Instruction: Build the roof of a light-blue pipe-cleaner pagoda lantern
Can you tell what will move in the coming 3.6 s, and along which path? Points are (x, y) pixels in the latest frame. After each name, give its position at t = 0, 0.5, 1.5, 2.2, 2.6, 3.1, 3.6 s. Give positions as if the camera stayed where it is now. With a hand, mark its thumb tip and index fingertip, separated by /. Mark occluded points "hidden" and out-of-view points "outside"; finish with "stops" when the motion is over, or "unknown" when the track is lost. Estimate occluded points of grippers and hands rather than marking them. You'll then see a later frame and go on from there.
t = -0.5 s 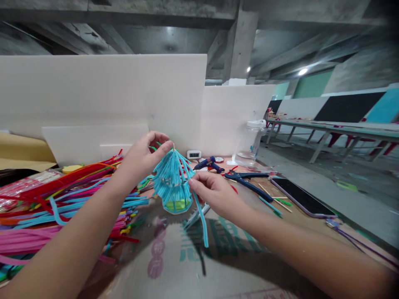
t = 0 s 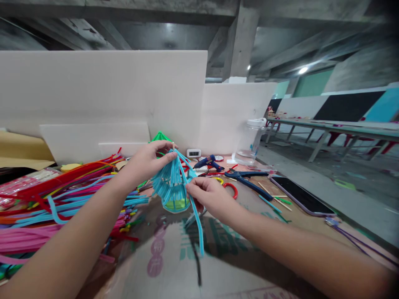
long light-blue pipe cleaner: (192, 202) (190, 201) (186, 198) (187, 199) (187, 199) (185, 199) (186, 193)
left hand: (179, 153)/(177, 149) (180, 154)/(178, 151) (181, 155)/(178, 152) (183, 167)/(182, 154) (178, 166)/(183, 155) (177, 165)/(181, 155) (178, 166)/(180, 152)
right hand: (182, 186)/(193, 198) (183, 185)/(189, 198) (181, 184)/(186, 196) stops

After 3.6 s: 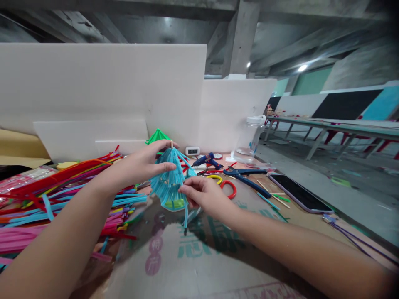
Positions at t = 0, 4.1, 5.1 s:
light-blue pipe-cleaner pagoda lantern: (170, 181) (180, 181) (180, 181)
left hand: (176, 164)/(178, 149) (334, 255)/(289, 237) (276, 248)/(276, 253)
right hand: (178, 188)/(182, 195) (358, 18)/(293, 56) (219, 166)/(219, 173)

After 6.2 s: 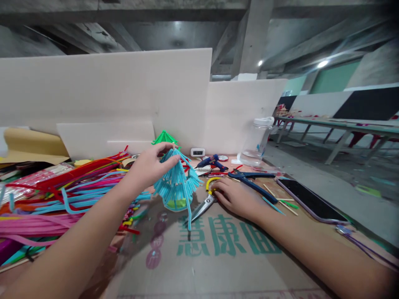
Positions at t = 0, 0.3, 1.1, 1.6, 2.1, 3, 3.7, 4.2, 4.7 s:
light-blue pipe-cleaner pagoda lantern: (176, 182) (176, 182) (179, 183) (179, 185) (180, 185) (182, 185) stops
long light-blue pipe cleaner: (186, 191) (186, 194) (184, 197) (185, 198) (185, 200) (183, 199) (183, 200) stops
left hand: (180, 156)/(177, 149) (179, 158)/(178, 152) (182, 162)/(182, 151) (184, 164)/(185, 153) (187, 164)/(188, 154) (186, 163)/(187, 156) (186, 170)/(194, 159) (185, 169)/(195, 158) (187, 169)/(191, 155)
right hand: (216, 193)/(210, 191) (216, 194)/(211, 192) (216, 193)/(212, 192) (187, 165)/(186, 170) (187, 172)/(186, 176) (192, 164)/(191, 168) (187, 170)/(186, 172) (186, 173)/(186, 172) (195, 161)/(191, 165)

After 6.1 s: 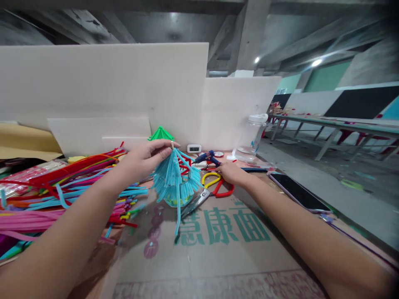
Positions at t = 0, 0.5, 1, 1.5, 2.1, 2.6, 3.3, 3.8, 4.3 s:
small red-handled pliers: (228, 166) (223, 135) (193, 160) (193, 161) (193, 161) (193, 162) (193, 161) (194, 160) (201, 157)
left hand: (176, 149)/(180, 148) (176, 149)/(179, 147) (179, 151)/(183, 147) (180, 152)/(184, 148) (179, 152)/(184, 148) (178, 152)/(185, 147) (178, 151)/(184, 147) (178, 152)/(184, 147) (168, 146)/(171, 134)
right hand: (219, 174)/(217, 175) (220, 139)/(218, 133) (196, 161)/(190, 157) (194, 161)/(191, 157) (194, 163)/(190, 157) (195, 162)/(192, 158) (194, 162)/(191, 157) (195, 161)/(193, 159) (201, 154)/(197, 154)

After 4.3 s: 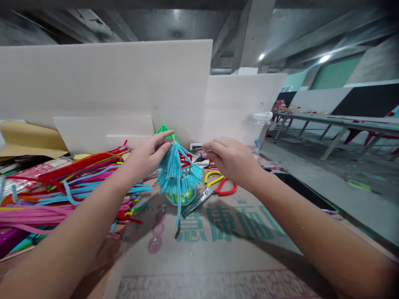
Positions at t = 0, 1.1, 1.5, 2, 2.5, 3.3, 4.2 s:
long light-blue pipe cleaner: (179, 186) (181, 187) (181, 190) (182, 191) (184, 190) stops
left hand: (172, 143)/(174, 132) (178, 147)/(180, 140) (181, 151)/(185, 144) (182, 153)/(186, 145) (182, 153)/(186, 145) (181, 151)/(185, 145) (182, 155)/(189, 146)
right hand: (205, 152)/(201, 151) (200, 156)/(198, 153) (199, 160)/(196, 155) (200, 160)/(197, 159) (200, 160)/(197, 155) (201, 158)/(198, 156) (200, 157)/(198, 158)

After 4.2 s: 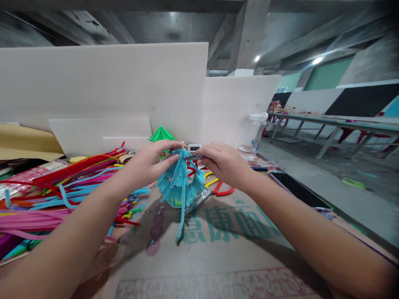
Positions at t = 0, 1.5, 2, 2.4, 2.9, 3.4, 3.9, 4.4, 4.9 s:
light-blue pipe-cleaner pagoda lantern: (181, 179) (174, 175) (168, 176) (168, 176) (169, 176) (173, 177) (175, 173) stops
long light-blue pipe cleaner: (183, 193) (164, 185) (179, 186) (179, 187) (179, 188) (180, 190) (174, 184) stops
small red-handled pliers: (196, 156) (212, 165) hidden hidden hidden hidden hidden hidden hidden
left hand: (179, 156)/(186, 147) (173, 150)/(174, 143) (168, 144)/(167, 145) (171, 152)/(170, 144) (172, 149)/(172, 146) (177, 159)/(180, 149) (158, 142)/(165, 136) (143, 137)/(149, 137) (147, 134)/(156, 131)
right hand: (198, 158)/(196, 159) (216, 169)/(209, 165) (212, 166)/(206, 164) (211, 168)/(206, 165) (207, 165)/(204, 163) (195, 169)/(194, 170) (206, 165)/(203, 169) (206, 166)/(203, 169) (205, 168)/(203, 171)

